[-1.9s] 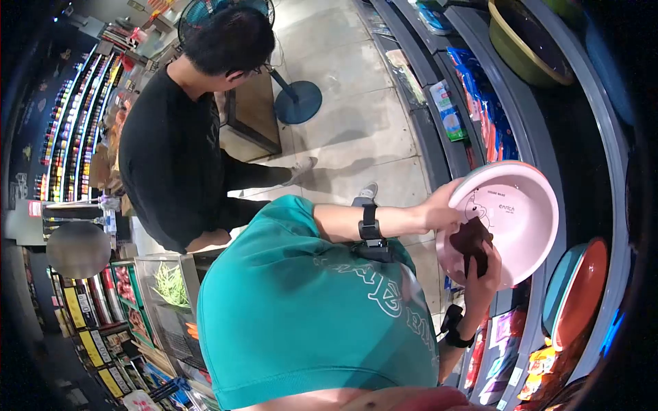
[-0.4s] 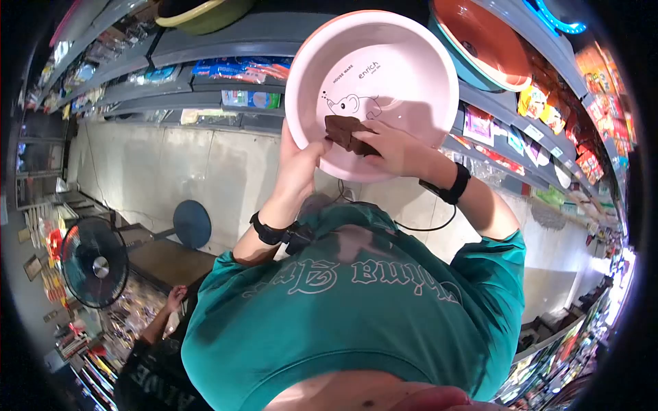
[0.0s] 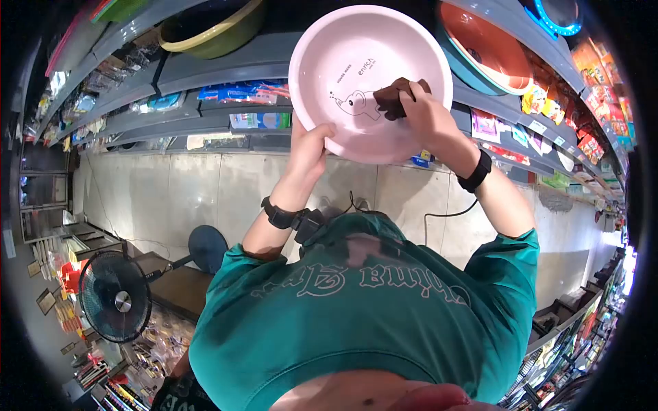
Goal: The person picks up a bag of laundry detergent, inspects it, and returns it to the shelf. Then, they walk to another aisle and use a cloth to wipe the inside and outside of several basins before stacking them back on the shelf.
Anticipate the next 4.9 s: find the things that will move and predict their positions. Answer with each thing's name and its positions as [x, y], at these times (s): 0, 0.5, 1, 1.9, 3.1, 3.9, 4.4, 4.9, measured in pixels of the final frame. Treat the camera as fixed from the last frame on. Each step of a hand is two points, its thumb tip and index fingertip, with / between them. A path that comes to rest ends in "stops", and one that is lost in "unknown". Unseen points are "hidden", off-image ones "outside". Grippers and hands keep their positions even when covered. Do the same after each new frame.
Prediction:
pink plastic basin: [370, 84] [347, 68] [344, 69] [348, 72] [353, 66] [364, 69] [382, 56] [393, 34]
brown cloth: [397, 98] [368, 87] [332, 56] [388, 57] [389, 50] [347, 61] [409, 71] [452, 65]
left hand: [331, 131]/[315, 96] [310, 105]/[307, 86] [308, 97]/[317, 90] [302, 87]/[316, 86] [313, 98]/[317, 90] [323, 97]/[327, 91] [321, 69]/[322, 67] [385, 87]/[389, 60]
right hand: [410, 121]/[408, 104] [372, 104]/[378, 85] [332, 59]/[334, 38] [391, 85]/[390, 65] [391, 78]/[388, 68] [359, 70]/[350, 60] [437, 94]/[420, 65] [450, 81]/[466, 64]

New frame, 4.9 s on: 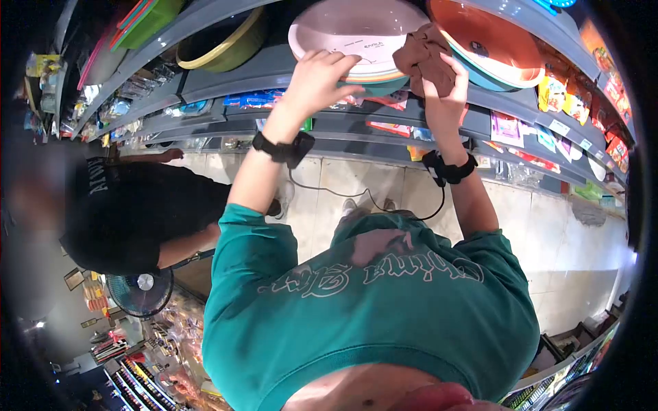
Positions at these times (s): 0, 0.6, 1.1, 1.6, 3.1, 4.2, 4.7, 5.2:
pink plastic basin: [358, 37] [319, 78] [249, 148] [301, 144] [335, 136] [330, 29] [343, 15] [345, 14]
brown cloth: [425, 60] [420, 101] [385, 89] [387, 138] [396, 104] [407, 85] [433, 110] [441, 131]
pale blue plastic basin: [365, 75] [322, 82] [314, 115] [307, 144] [357, 143] [371, 47] [372, 33] [375, 31]
nested orange and teal basins: [370, 85] [334, 111] [316, 141] [339, 146] [370, 154] [360, 62] [362, 49] [364, 47]
left hand: [356, 91]/[357, 64] [314, 126]/[299, 126] [266, 180]/[267, 169] [326, 164]/[317, 163] [349, 186]/[332, 177] [348, 73]/[339, 62] [358, 44]/[353, 33] [366, 38]/[353, 36]
right hand: [424, 77]/[441, 56] [427, 121]/[435, 92] [390, 100]/[389, 78] [396, 157]/[388, 131] [398, 109]/[391, 93] [413, 68]/[409, 61] [441, 94]/[437, 88] [451, 117]/[447, 109]

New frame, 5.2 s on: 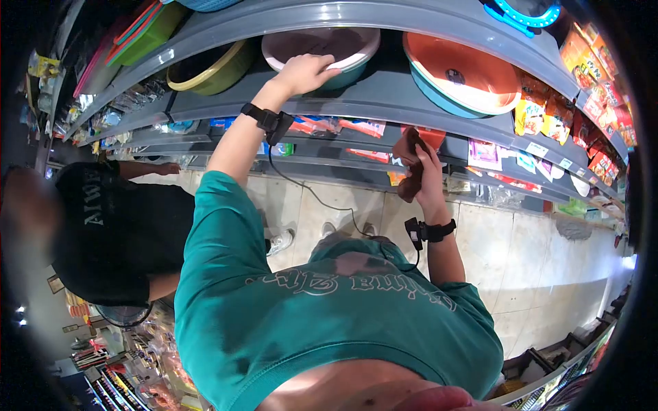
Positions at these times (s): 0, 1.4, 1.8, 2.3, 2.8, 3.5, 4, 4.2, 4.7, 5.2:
pink plastic basin: [321, 47] [299, 50] [311, 72] [338, 166] [299, 232] [286, 249] [299, 265] [326, 248] [343, 203] [362, 174]
brown cloth: [409, 160] [399, 163] [389, 171] [386, 153] [314, 209] [310, 271] [332, 252] [324, 263] [413, 206] [432, 184]
pale blue plastic basin: [350, 63] [320, 67] stops
nested orange and teal basins: [344, 75] [328, 82] stops
left hand: [339, 71]/[327, 68] [269, 71]/[278, 65] [259, 86]/[268, 72] [306, 208]/[304, 197] [289, 259]/[286, 238] [236, 252]/[257, 235] [273, 283]/[284, 269] [303, 273]/[310, 261] [266, 225]/[285, 204] [307, 210]/[326, 191]
right hand: [419, 147]/[416, 139] [409, 155]/[405, 145] [398, 163]/[396, 153] [385, 178]/[389, 155] [306, 204]/[300, 186] [313, 280]/[310, 272] [333, 267]/[331, 255] [324, 274]/[320, 267] [422, 189]/[417, 175] [432, 186]/[439, 172]

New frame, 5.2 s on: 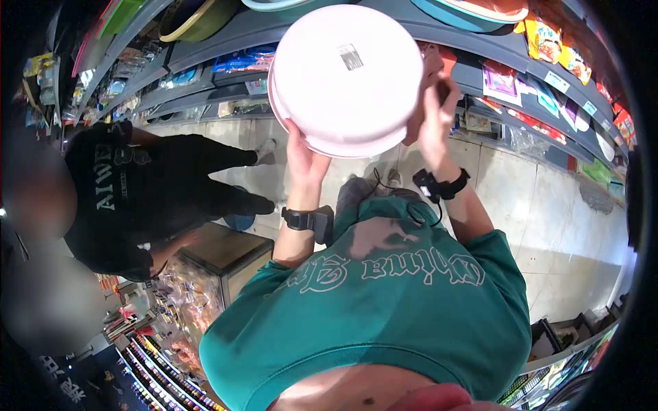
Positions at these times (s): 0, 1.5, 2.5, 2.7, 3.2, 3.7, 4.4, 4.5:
pink plastic basin: [345, 80] [375, 90] [409, 69] [399, 52] [422, 90] [464, 115] [474, 123] [472, 121]
brown cloth: [427, 87] [400, 69] [433, 137] [437, 147] [478, 143] [512, 159] [520, 170] [518, 169]
pale blue plastic basin: [283, 3] [283, 3] [283, 3] [283, 3] [283, 3] outside outside outside
left hand: [285, 119]/[308, 102] [322, 107]/[339, 97] [392, 152]/[387, 146] [409, 131]/[417, 115] [432, 152]/[439, 136] [300, 5]/outside outside outside
right hand: [426, 88]/[434, 74] [419, 87]/[411, 65] [418, 98]/[408, 93] [444, 114]/[429, 106] [480, 124]/[477, 117] [515, 145]/[513, 138] [525, 150]/[524, 141] [520, 151]/[521, 141]

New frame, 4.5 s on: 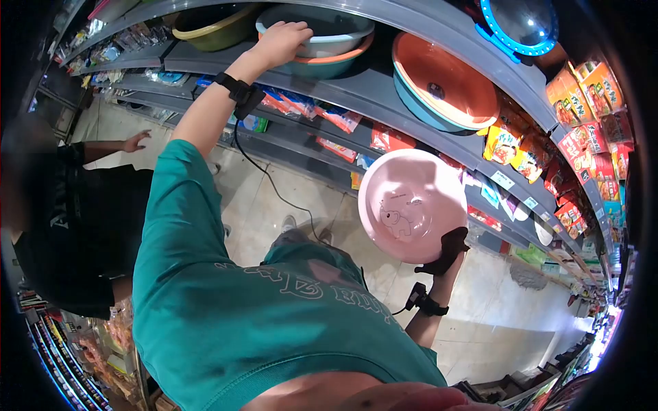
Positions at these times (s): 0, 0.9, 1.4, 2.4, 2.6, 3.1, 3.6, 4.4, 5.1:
pink plastic basin: [412, 206] [381, 190] [388, 214] [419, 117] [448, 91] [441, 79] [453, 118] stops
brown cloth: [445, 251] [432, 226] [414, 207] [492, 173] [495, 153] [474, 120] [367, 164] [336, 197] [392, 170]
pale blue plastic basin: [319, 29] [288, 44] [328, 146] [210, 158] [213, 150] [239, 155] [331, 199] [345, 173] [322, 177]
left hand: [301, 46]/[307, 38] [222, 73]/[233, 67] [257, 191]/[264, 184] [132, 196]/[147, 171] [139, 195]/[153, 171] [217, 182]/[219, 174] [316, 181]/[327, 179] [318, 194]/[326, 183] [253, 181]/[275, 167]
right hand: [450, 236]/[453, 227] [438, 211]/[436, 199] [412, 200]/[416, 185] [471, 161]/[479, 147] [490, 137]/[496, 129] [488, 104]/[487, 102] [365, 178]/[369, 161] [338, 207]/[342, 184] [400, 164]/[388, 158]

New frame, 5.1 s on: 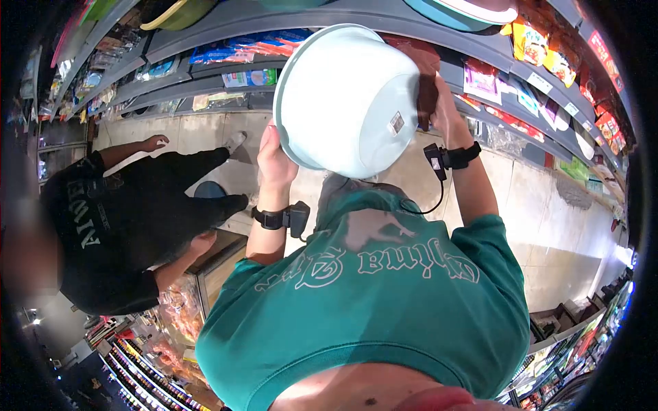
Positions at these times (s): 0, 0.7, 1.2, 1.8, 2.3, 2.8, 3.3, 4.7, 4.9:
pink plastic basin: [478, 9] [478, 9] [478, 9] [478, 9] [478, 9] [478, 9] [478, 9] outside outside
brown cloth: [423, 80] [371, 85] [429, 99] [343, 127] [431, 99] [442, 65] [367, 127] [481, 25] [481, 29]
pale blue plastic basin: [345, 101] [368, 91] [352, 84] [344, 87] [347, 78] [357, 89] [342, 80] [270, 131] [269, 130]
left hand: [267, 126]/[288, 105] [339, 107]/[348, 101] [290, 108]/[306, 93] [292, 98]/[316, 87] [262, 102]/[290, 81] [279, 118]/[304, 98] [278, 81]/[303, 69] [286, 153]/[282, 145] [285, 151]/[280, 143]
right hand: [430, 71]/[414, 67] [362, 109]/[358, 83] [432, 88]/[424, 77] [343, 143]/[335, 119] [424, 99]/[422, 86] [433, 79]/[428, 57] [373, 138]/[360, 117] [493, 3]/outside [501, 12]/[506, 5]

